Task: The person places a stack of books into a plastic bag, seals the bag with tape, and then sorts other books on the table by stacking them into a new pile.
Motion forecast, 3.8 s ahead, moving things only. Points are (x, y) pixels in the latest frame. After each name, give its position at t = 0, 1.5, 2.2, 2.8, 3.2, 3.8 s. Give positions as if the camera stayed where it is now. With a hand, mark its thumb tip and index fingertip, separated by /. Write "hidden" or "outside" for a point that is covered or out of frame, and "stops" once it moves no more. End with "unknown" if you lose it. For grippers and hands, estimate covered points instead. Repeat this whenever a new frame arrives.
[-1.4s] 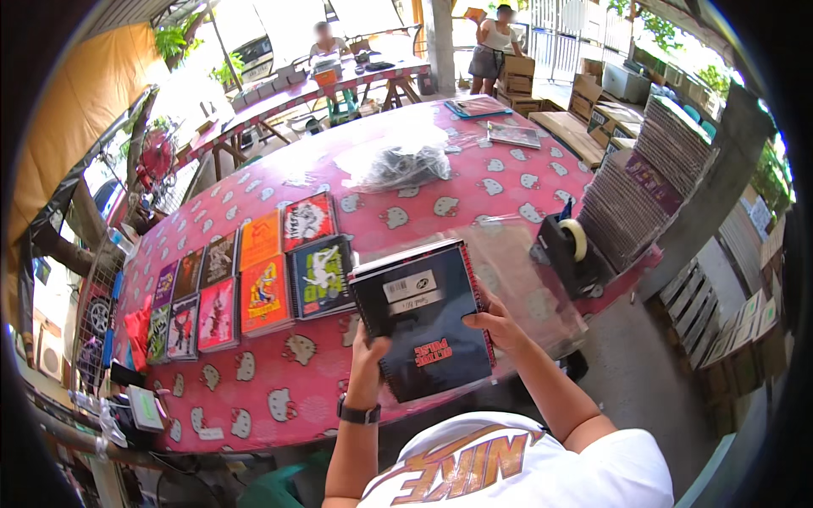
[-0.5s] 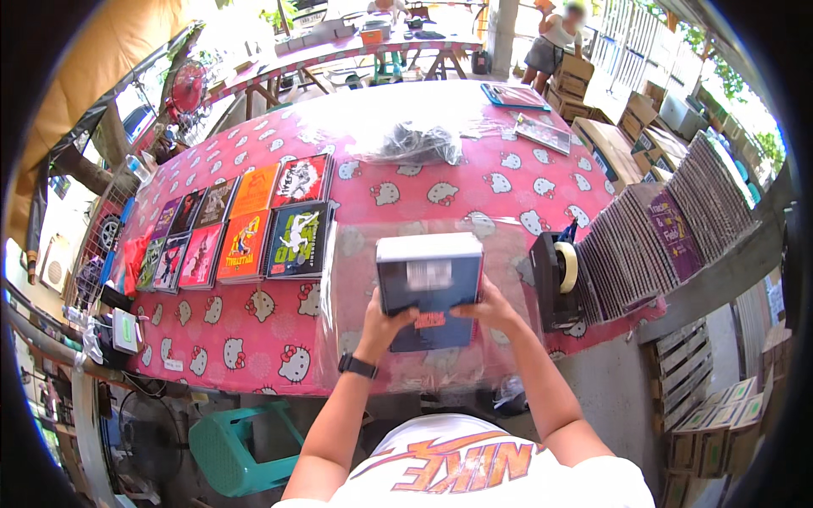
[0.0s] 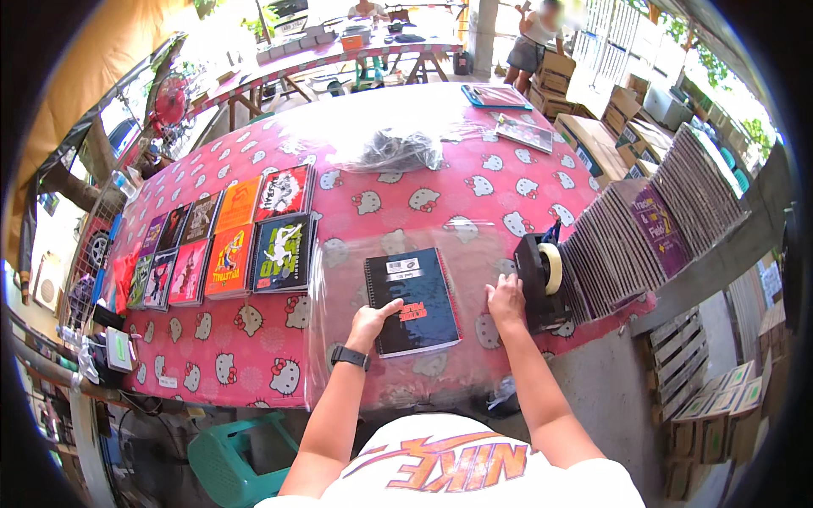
stack of spiral notebooks: (412, 302) (397, 306) (408, 304) (389, 307) (393, 305) (386, 313)
clear plastic wrapping sheet: (413, 311) (393, 308) (398, 305) (385, 311) stops
left hand: (398, 302)/(395, 314) (385, 287)/(352, 273) (397, 306)/(362, 287) (373, 309)/(357, 291) (391, 305)/(355, 295) (317, 314)/(292, 308)
right hand: (483, 282)/(495, 280) (429, 366)/(425, 356) (399, 233)/(408, 228) (420, 304)/(435, 289) (413, 312)/(431, 291) (405, 316)/(415, 279)

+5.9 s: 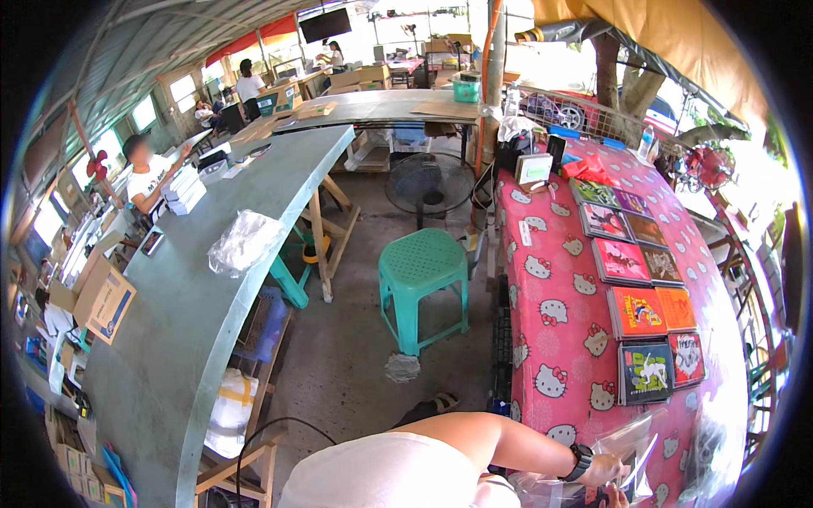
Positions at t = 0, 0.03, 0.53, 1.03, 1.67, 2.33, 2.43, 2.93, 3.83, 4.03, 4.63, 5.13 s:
stack of spiral notebooks: (607, 497) (607, 497) (607, 497) (607, 497) (607, 497) (607, 497) (607, 497) (607, 497) (607, 497) (607, 497) (599, 488) (636, 495)
clear plastic wrapping sheet: (610, 470) (609, 469) (601, 467) (600, 470) (591, 474) (588, 482) (588, 495) (583, 488) (581, 490) (584, 487) (585, 487) (630, 490)
left hand: (603, 486)/(616, 476) (601, 486)/(616, 476) (588, 488)/(610, 464) (564, 494)/(586, 485) (587, 472)/(614, 456) (583, 504)/(606, 501) (584, 504)/(606, 501) (579, 488)/(604, 485) (577, 488)/(605, 484) (577, 489)/(607, 483) (582, 453)/(593, 448) (616, 480)/(649, 449)
right hand: (607, 494)/(607, 488) (610, 491)/(608, 486) (614, 487)/(608, 488) (613, 489)/(616, 487) (584, 500)/(627, 483) (588, 493)/(620, 484) (584, 495)/(622, 487) outside outside outside outside outside

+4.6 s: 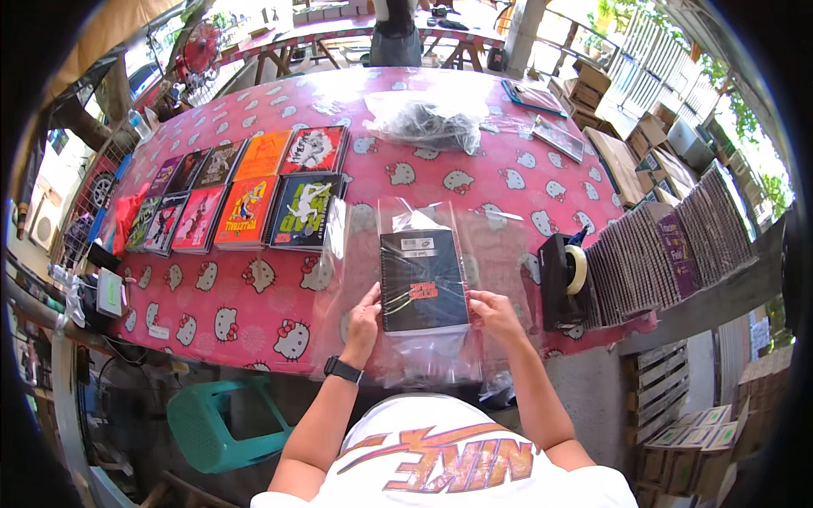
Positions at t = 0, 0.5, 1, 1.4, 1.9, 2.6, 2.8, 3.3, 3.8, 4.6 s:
stack of spiral notebooks: (423, 282) (433, 253) (420, 297) (422, 302) (414, 299) (420, 293) (420, 288) (420, 295) (432, 287) (431, 289)
clear plastic wrapping sheet: (423, 287) (432, 247) (419, 282) (421, 291) (408, 281) (414, 281) (414, 276) (415, 282) (430, 278) (428, 278)
left hand: (379, 300)/(378, 280) (413, 271)/(386, 223) (399, 305)/(363, 241) (389, 325)/(385, 323) (397, 328)/(385, 268) (401, 341)/(407, 285) (387, 345)/(380, 282) (396, 351)/(418, 293) (386, 347)/(415, 294) (389, 340)/(418, 293)
right hand: (470, 308)/(467, 293) (455, 267)/(465, 226) (466, 314)/(492, 263) (453, 321)/(449, 293) (446, 333)/(422, 296) (455, 273)/(443, 239) (461, 337)/(447, 291) (449, 323)/(430, 275) (579, 301)/(576, 311) (566, 311)/(564, 318)

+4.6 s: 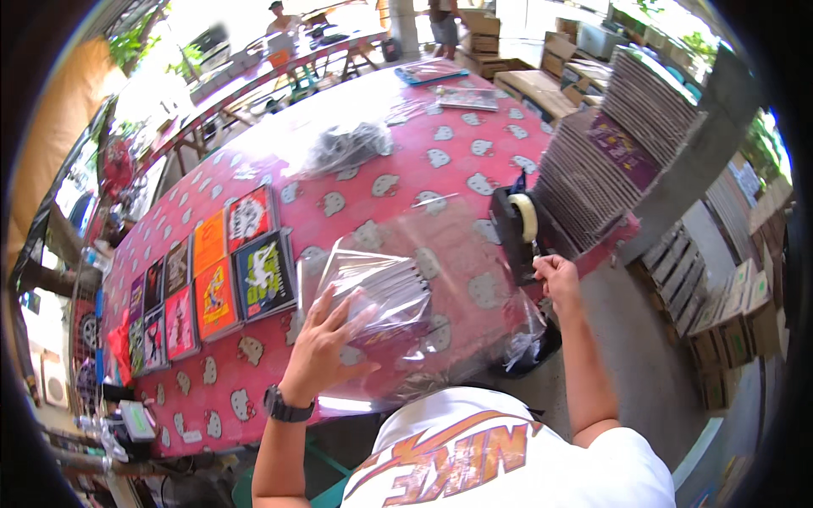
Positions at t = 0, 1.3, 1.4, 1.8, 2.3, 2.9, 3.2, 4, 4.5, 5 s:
stack of spiral notebooks: (385, 302) (388, 304) (384, 314) (384, 305) (376, 303) (376, 303) (376, 303) (376, 303) (372, 304) (372, 319)
clear plastic wrapping sheet: (379, 293) (381, 295) (376, 304) (377, 296) (373, 296) (373, 296) (373, 296) (373, 296) (367, 294) (363, 301)
left hand: (371, 362)/(375, 311) (372, 361)/(377, 310) (372, 362)/(377, 309) (375, 355)/(368, 299) (354, 355)/(310, 310) (341, 370)/(307, 336) (347, 371)/(317, 338) (343, 370)/(310, 337) (362, 337)/(356, 318) (359, 341)/(313, 288)
right hand: (535, 258)/(537, 265) (417, 264)/(424, 274) (375, 279)/(389, 279) (449, 269)/(467, 240) (542, 241)/(545, 241) (527, 234)/(536, 227) (533, 245)/(537, 242) (558, 281)/(550, 266) (400, 322)/(394, 308) (363, 269)/(363, 273)

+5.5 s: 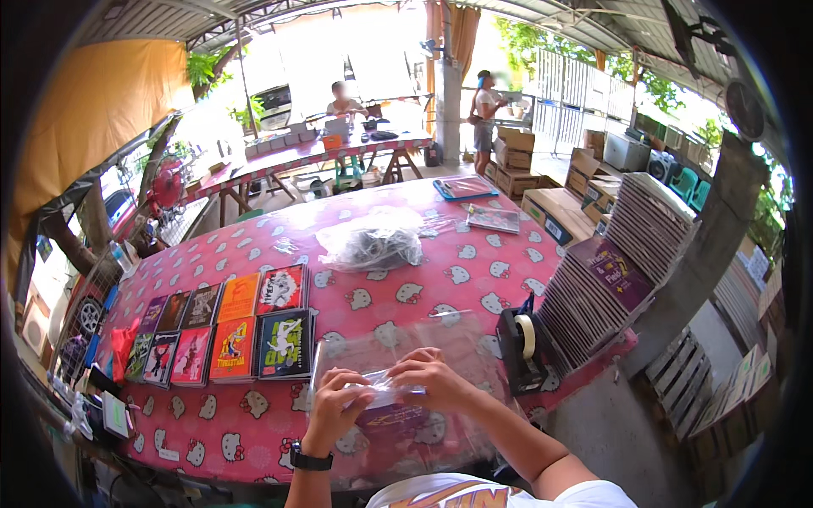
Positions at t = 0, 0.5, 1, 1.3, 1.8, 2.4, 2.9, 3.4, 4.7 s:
left hand: (375, 405)/(370, 388) (371, 413)/(369, 392) (372, 414)/(370, 387) (373, 414)/(371, 386) (374, 412)/(370, 380) (368, 404)/(370, 393) (378, 400)/(368, 393) (379, 398)/(364, 381) (403, 419)/(396, 373)
right hand: (399, 403)/(390, 382) (397, 398)/(396, 388) (430, 406)/(423, 381) (399, 407)/(390, 401) (390, 384)/(386, 373) (397, 401)/(393, 388) (385, 389)/(388, 384) (391, 400)/(400, 387) (548, 372)/(544, 382)

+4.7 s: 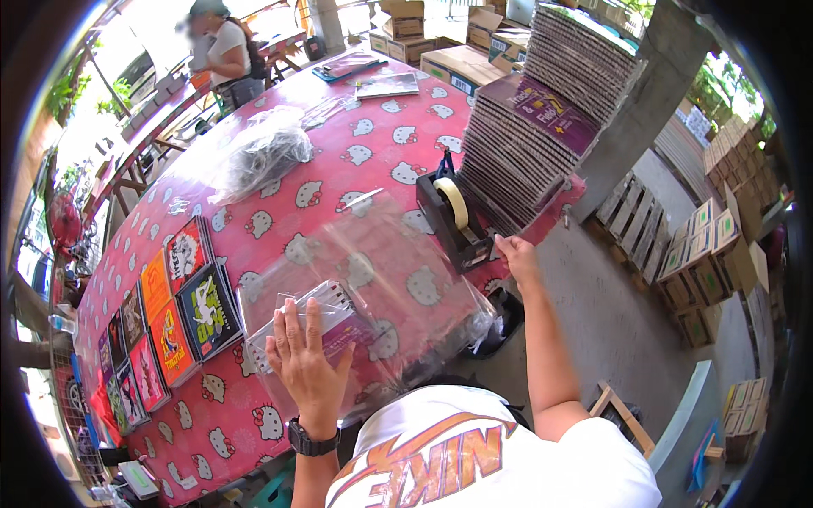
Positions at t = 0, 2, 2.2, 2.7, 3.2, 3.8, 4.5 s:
stack of spiral notebooks: (315, 328) (302, 333) (301, 331) (301, 331) (308, 308) (304, 348) (304, 348)
clear plastic wrapping sheet: (315, 324) (308, 326) (307, 322) (308, 325) (321, 305) (299, 312) (303, 312)
left hand: (345, 348)/(312, 301) (353, 346)/(319, 302) (356, 344)/(323, 298) (358, 346)/(298, 296) (329, 316)/(259, 260) (246, 324)/(198, 305) (251, 294)/(242, 265)
right hand: (495, 237)/(494, 249) (411, 259)/(407, 248) (294, 261)/(279, 248) (315, 305)/(325, 307) (396, 343)/(391, 344) (322, 224)/(309, 231) (338, 293)/(317, 257)

